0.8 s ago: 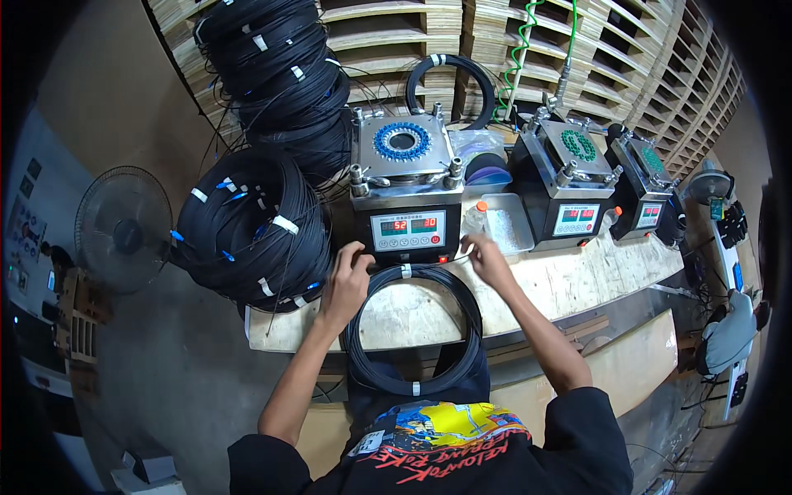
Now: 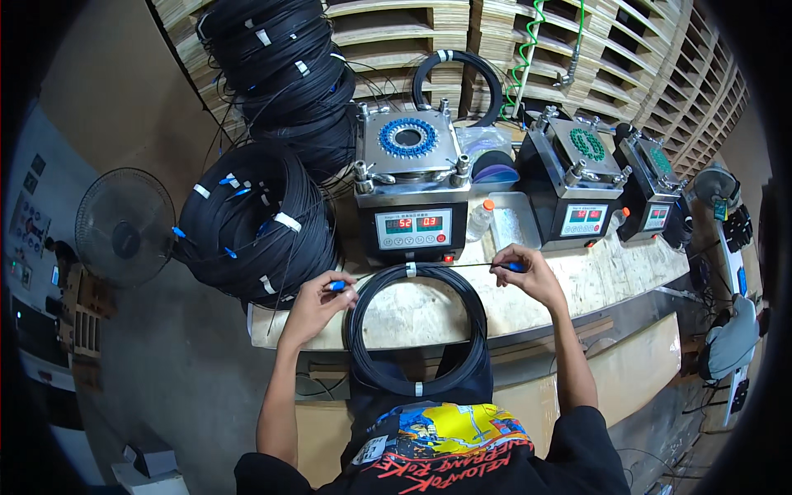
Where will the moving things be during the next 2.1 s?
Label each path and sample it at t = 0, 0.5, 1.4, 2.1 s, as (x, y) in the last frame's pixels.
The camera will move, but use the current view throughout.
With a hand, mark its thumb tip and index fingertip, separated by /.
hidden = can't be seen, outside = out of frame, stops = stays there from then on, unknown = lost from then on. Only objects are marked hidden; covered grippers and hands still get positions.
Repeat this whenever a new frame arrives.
coiled black cable with blue connectors: (416, 329) (419, 329) (429, 324) (434, 332)
left hand: (353, 291)/(356, 284) (421, 262)/(419, 241) (421, 258)/(426, 256) (407, 280)/(413, 277)
right hand: (495, 272)/(495, 264) (436, 259)/(430, 253) (459, 248)/(455, 242) (503, 229)/(500, 229)

